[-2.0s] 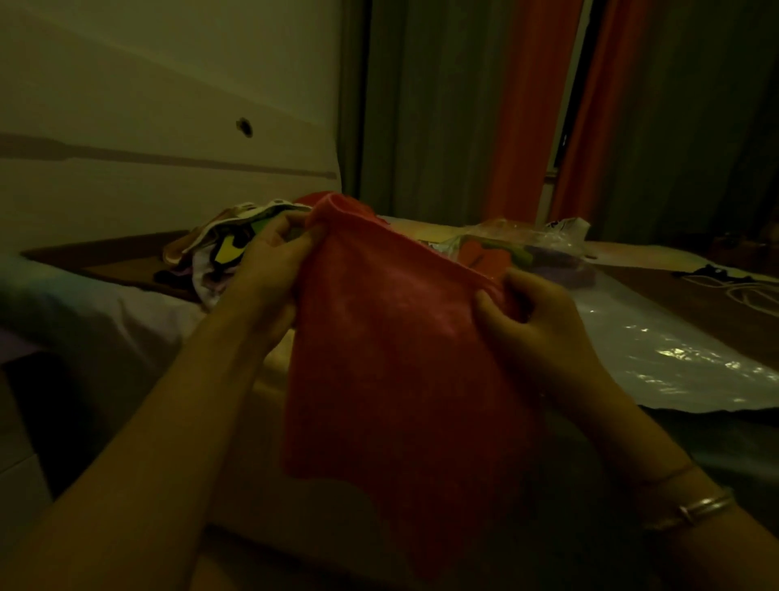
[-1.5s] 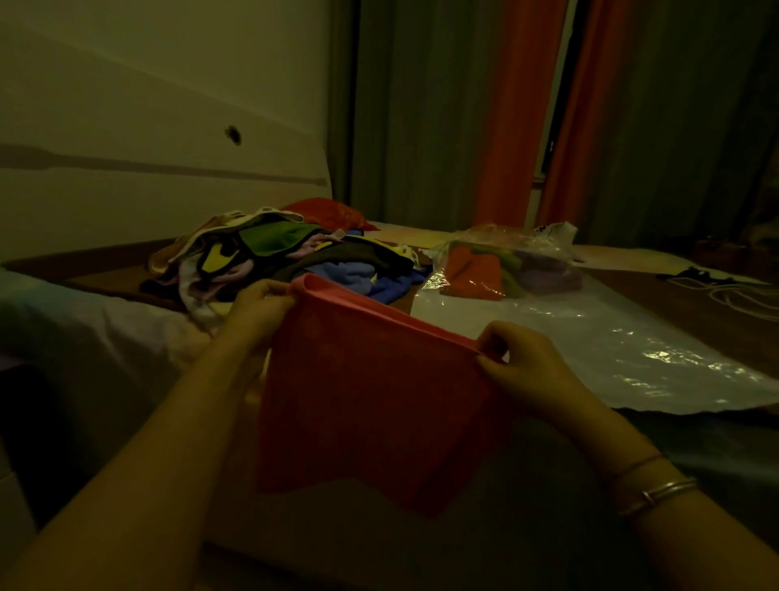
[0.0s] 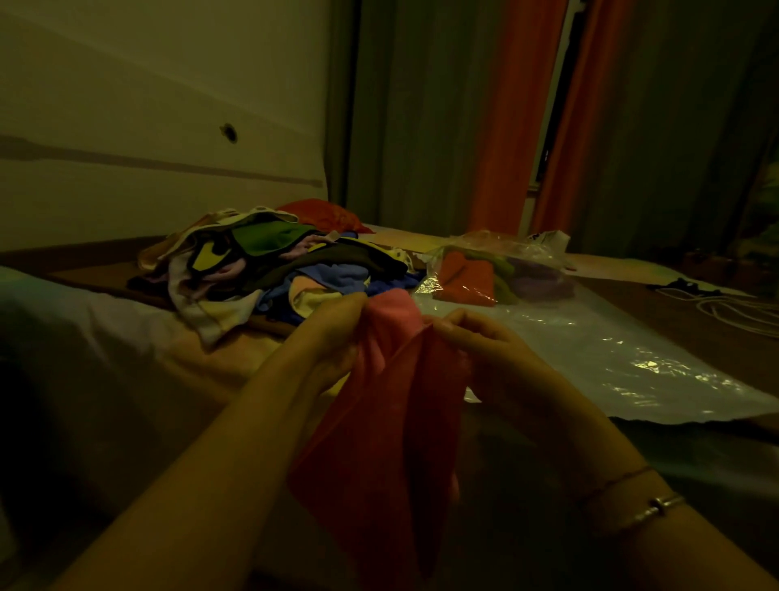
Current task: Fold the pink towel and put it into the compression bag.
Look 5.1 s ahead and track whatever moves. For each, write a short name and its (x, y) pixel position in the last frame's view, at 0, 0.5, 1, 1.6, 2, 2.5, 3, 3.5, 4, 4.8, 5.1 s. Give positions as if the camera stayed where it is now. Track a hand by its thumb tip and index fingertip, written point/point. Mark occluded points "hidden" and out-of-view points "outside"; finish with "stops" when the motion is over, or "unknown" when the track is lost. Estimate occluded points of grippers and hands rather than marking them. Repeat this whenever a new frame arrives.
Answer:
pink towel: (389, 426) (421, 432) (403, 435) (440, 447) (399, 435) (402, 447) (381, 421) (369, 425) (413, 406) (396, 439) (379, 425)
left hand: (371, 304)/(379, 310) (434, 301)/(443, 317) (419, 300)/(420, 302) (444, 329)/(451, 309) (399, 319)/(413, 305) (406, 302)/(410, 292) (386, 284)/(388, 276) (291, 275)/(278, 267) (296, 294)/(318, 291) (410, 314)/(424, 306) (401, 327)/(414, 304)
right hand: (437, 331)/(441, 343) (428, 322)/(439, 325) (428, 333)/(450, 335) (449, 305)/(452, 309) (436, 320)/(434, 315) (415, 312)/(416, 307) (406, 375)/(403, 368) (475, 401)/(480, 401) (527, 328)/(532, 313) (410, 318)/(413, 312) (391, 308)/(405, 305)

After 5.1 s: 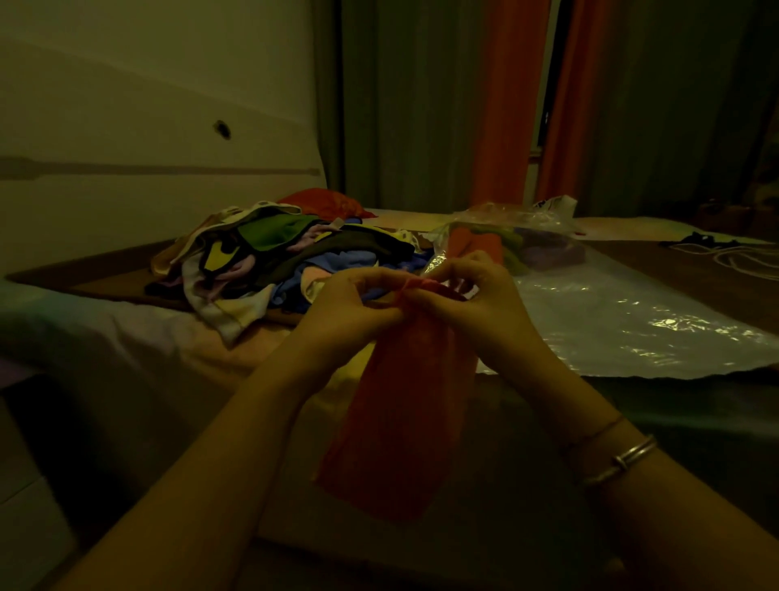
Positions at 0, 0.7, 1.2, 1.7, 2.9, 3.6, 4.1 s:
pink towel: (404, 402) (424, 360) (431, 363) (426, 348) (410, 347) (415, 365) (436, 345)
left hand: (416, 307)/(427, 283) (372, 285)/(385, 261) (388, 262)/(387, 280) (374, 313)/(387, 281) (400, 308)/(393, 296) (403, 327)/(389, 285) (405, 274)/(407, 270)
right hand: (404, 288)/(419, 284) (447, 277)/(474, 262) (446, 295)/(438, 292) (459, 307)/(487, 287) (446, 328)/(444, 299) (434, 322)/(423, 301) (476, 316)/(473, 298)

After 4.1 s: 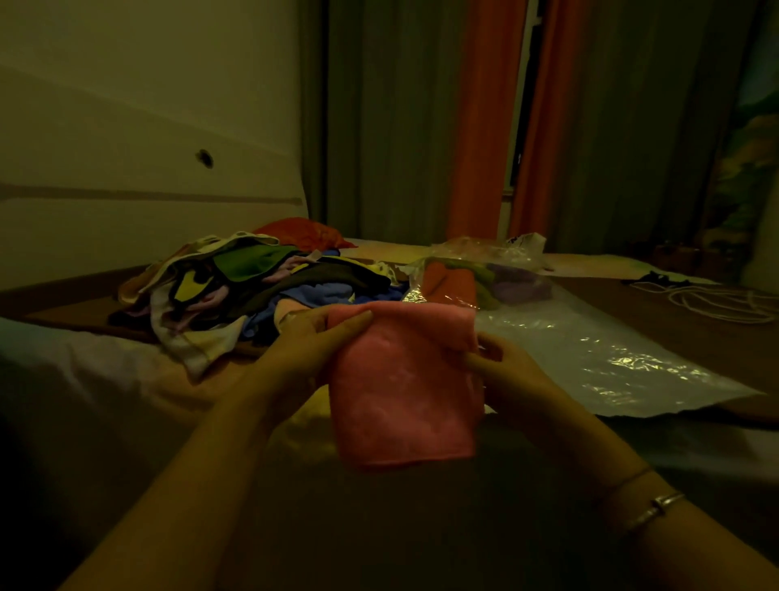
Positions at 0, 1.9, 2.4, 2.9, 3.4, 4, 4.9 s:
pink towel: (404, 384) (506, 378) (502, 323) (500, 294) (509, 287) stops
clear plastic compression bag: (554, 341) (563, 361) (524, 348) (506, 341) stops
left hand: (374, 315)/(378, 310) (510, 336)/(506, 335) unknown
right hand: (444, 355)/(441, 337) (555, 346)/(546, 340) unknown

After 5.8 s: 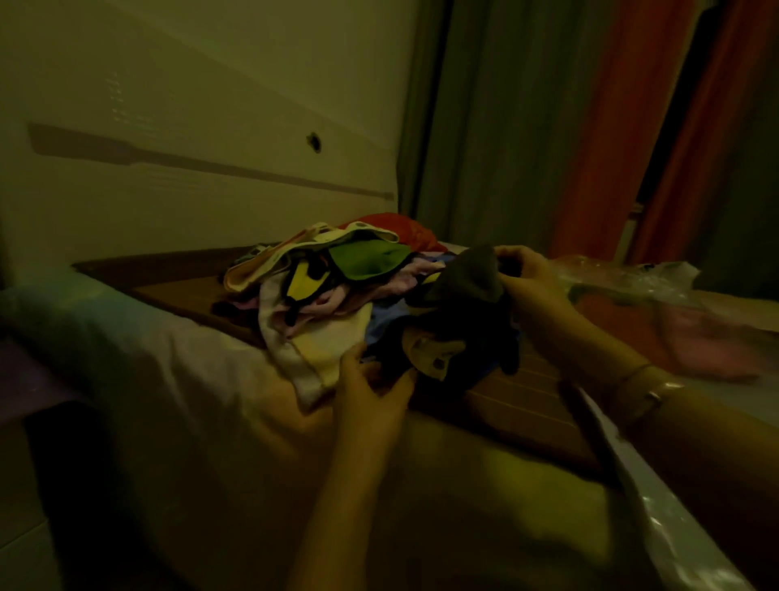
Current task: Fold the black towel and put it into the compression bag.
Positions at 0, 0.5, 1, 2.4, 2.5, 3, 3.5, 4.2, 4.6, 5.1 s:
black and yellow towel: (469, 305) (579, 398) (577, 494) (562, 558) (549, 541) (532, 556) outside outside outside (524, 590)
left hand: (417, 368)/(376, 333) (777, 389)/(714, 341) (776, 522)/(761, 476) (617, 428)/(607, 406) (568, 392)/(534, 368) (524, 408)/(502, 387) (677, 476)/(661, 465) (691, 499)/(665, 477) (680, 505)/(684, 501) (694, 484)/(709, 461)
right hand: (473, 270)/(475, 263) outside/(734, 352) outside outside outside outside (723, 558)/(732, 497) (724, 547)/(724, 536) outside (741, 486)/outside

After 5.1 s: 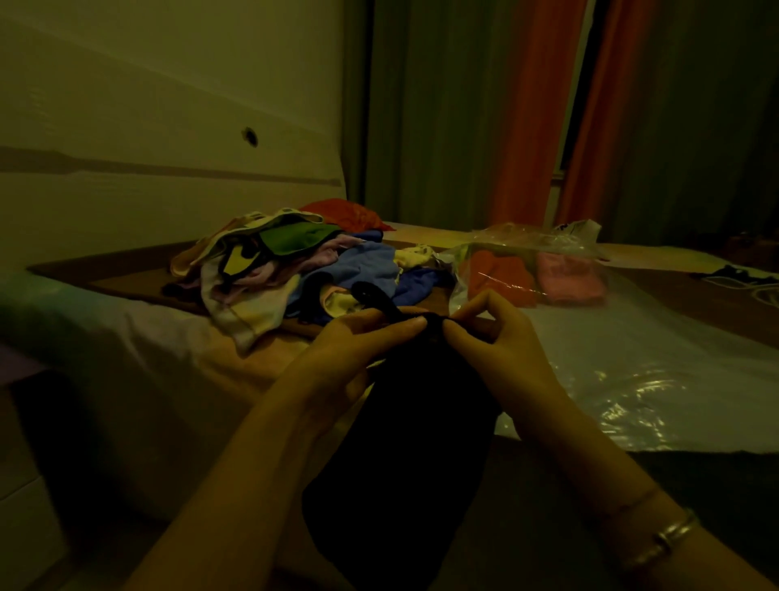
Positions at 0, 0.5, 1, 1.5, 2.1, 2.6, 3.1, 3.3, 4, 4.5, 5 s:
black and yellow towel: (408, 451) (339, 420) (373, 399) (345, 424) (417, 377) (401, 408) (384, 391) (390, 388) (529, 408) (682, 413) (717, 423)
left hand: (420, 325)/(431, 314) (318, 304)/(326, 285) (331, 282)/(342, 269) (288, 278)/(284, 264) (361, 332)/(364, 332) (358, 377)/(362, 334) (322, 359)/(328, 354) (332, 331)/(340, 331) (514, 319)/(491, 304) (691, 300)/(706, 283) (670, 289)/(722, 312)
right hand: (440, 321)/(452, 322) (409, 363)/(424, 367) (455, 345)/(474, 342) (424, 372)/(414, 367) (473, 312)/(446, 297) (467, 335)/(460, 321) (443, 385)/(451, 354) (454, 383)/(460, 376) (550, 312)/(536, 320) (718, 311)/(737, 264) (763, 352)/(766, 322)

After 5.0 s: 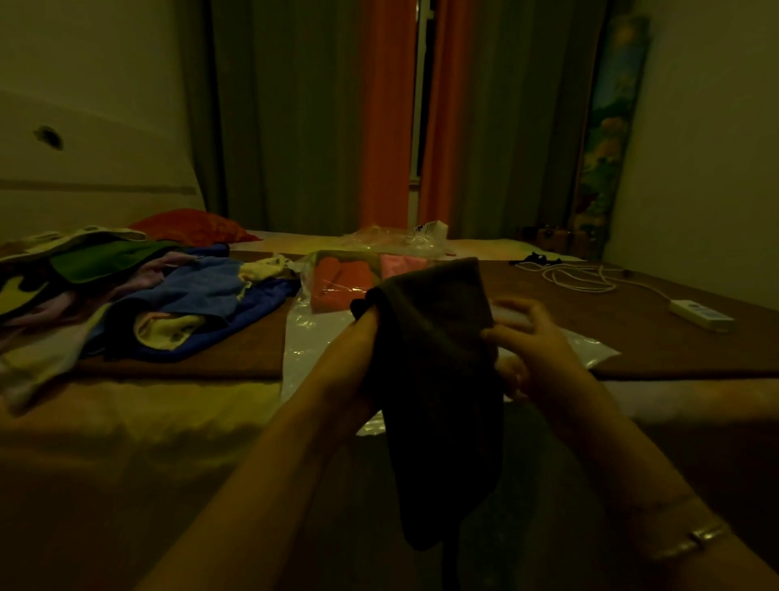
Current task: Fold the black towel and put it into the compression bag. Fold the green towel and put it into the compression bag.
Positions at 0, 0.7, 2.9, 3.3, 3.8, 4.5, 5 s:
black and yellow towel: (438, 390) (474, 391) (429, 281) (417, 282) (417, 282) (417, 282) hidden
clear plastic compression bag: (420, 335) (420, 335) (384, 329) (412, 338) stops
left hand: (397, 289)/(431, 303) (388, 341)/(387, 325) (349, 277)/(347, 280) (347, 290)/(347, 297) (284, 370)/(291, 374) (68, 380)/(84, 373) (37, 378)/(51, 365)
right hand: (472, 328)/(484, 304) (493, 352)/(488, 337) (391, 280)/(410, 254) (405, 328)/(419, 296) (362, 388)/(368, 388) (192, 341)/(193, 341) (87, 300)/(99, 308)

